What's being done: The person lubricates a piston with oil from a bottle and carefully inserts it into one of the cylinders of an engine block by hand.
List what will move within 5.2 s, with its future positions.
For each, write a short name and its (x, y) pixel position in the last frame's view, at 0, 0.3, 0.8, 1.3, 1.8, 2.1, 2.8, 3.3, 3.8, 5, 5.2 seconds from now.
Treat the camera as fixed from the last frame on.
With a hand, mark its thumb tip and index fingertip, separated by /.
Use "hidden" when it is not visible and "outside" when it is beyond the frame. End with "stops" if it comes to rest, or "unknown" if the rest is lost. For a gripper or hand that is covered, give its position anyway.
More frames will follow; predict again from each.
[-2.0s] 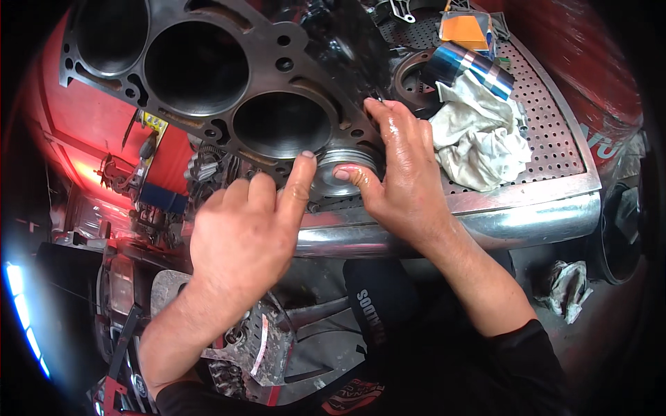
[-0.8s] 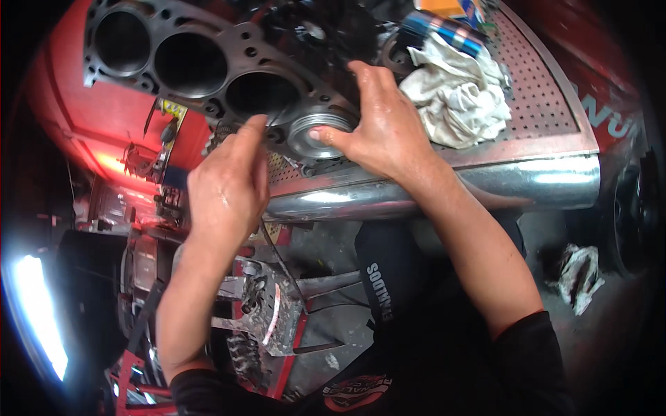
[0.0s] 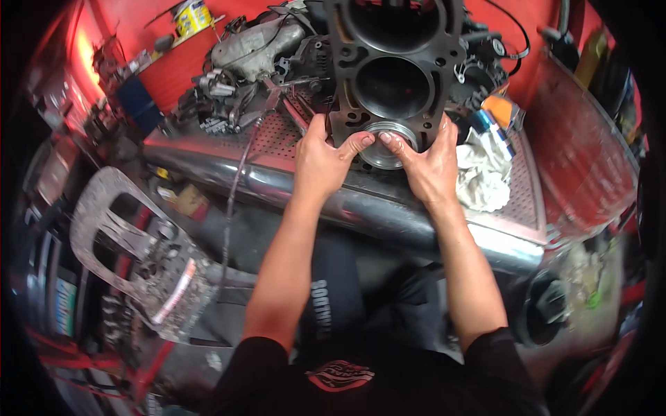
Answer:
silver piston: (387, 146) (404, 144) (417, 142) (421, 143) (414, 141) (406, 143) (408, 135) (407, 137) (404, 139) (433, 144) (427, 145)
small screwdriver with yellow-green handle: hidden hidden hidden hidden (341, 171) (349, 175) hidden hidden hidden hidden (369, 162)
left hand: (370, 136)/(340, 120) (385, 154)/(356, 120) (390, 161)/(354, 119) (393, 160)/(364, 128) (337, 180)/(339, 164) (346, 199)/(345, 183) (392, 215)/(371, 179) (413, 211)/(385, 166) (413, 210)/(385, 166) (391, 210)/(380, 170) (377, 211)/(361, 166)
right hand: (378, 142)/(433, 107) (397, 134)/(456, 105) (403, 161)/(441, 116) (414, 173)/(441, 126) (397, 147)/(436, 83) (396, 145)/(391, 96) (408, 147)/(388, 103) (403, 158)/(396, 105) (398, 161)/(396, 104) (410, 133)/(462, 98) (405, 135)/(460, 98)

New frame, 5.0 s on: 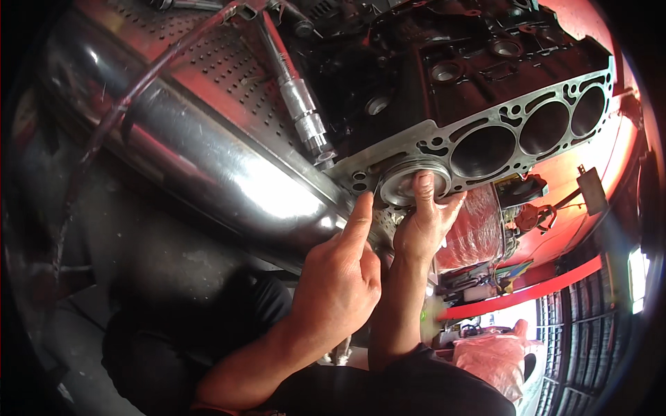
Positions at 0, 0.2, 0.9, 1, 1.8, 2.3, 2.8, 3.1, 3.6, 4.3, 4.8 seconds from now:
silver piston: (412, 184) (408, 183) (400, 183) (398, 183) (398, 183) (397, 183) (392, 180) (392, 179) (391, 178) (397, 178) (402, 178)
small screwdriver with yellow-green handle: hidden (368, 183) hidden hidden hidden hidden (402, 152) (406, 154) (406, 154) (392, 147) (401, 153)
left hand: (362, 247)/(365, 193) (352, 247)/(362, 184) (327, 214)/(384, 157) (326, 212)/(381, 155) (346, 206)/(374, 154) (375, 183)/(418, 142) (382, 184)/(414, 147) (380, 179)/(424, 146) (390, 179)/(419, 144) (365, 182)/(413, 141) (383, 186)/(419, 147)
right hand: (416, 170)/(453, 160) (413, 169)/(454, 160) (395, 168)/(439, 163) (392, 169)/(439, 163) (393, 167)/(436, 165) (385, 168)/(442, 163) (378, 177)/(438, 165) (376, 170)/(432, 158) (374, 167)/(435, 159) (376, 167)/(440, 156) (377, 166)/(444, 157)

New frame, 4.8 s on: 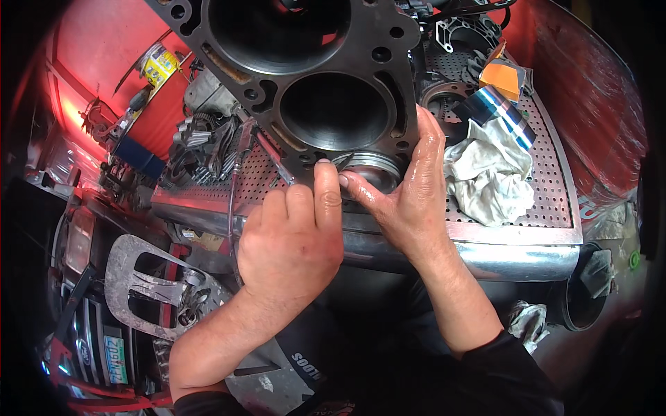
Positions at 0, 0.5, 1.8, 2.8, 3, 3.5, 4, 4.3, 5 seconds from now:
silver piston: (367, 175) (366, 175) (360, 170) (362, 185) (363, 174) (368, 177) (370, 159) (371, 151) (366, 160)
small screwdriver with yellow-green handle: (340, 163) hidden (260, 179) stops
left hand: (317, 211)/(318, 164) (311, 191)/(315, 163) (361, 175)/(270, 118) (364, 168)/(301, 113) (370, 168)/(294, 105) (373, 175)/(286, 116) (444, 218)/(434, 179) (460, 226)/(482, 220) (454, 230)/(500, 246)
right hand: (352, 177)/(408, 105) (355, 167)/(415, 97) (372, 188)/(416, 99) (359, 172)/(408, 89) (369, 170)/(414, 82) (385, 191)/(402, 89) (406, 185)/(413, 101) (418, 177)/(417, 114) (422, 175)/(431, 108)

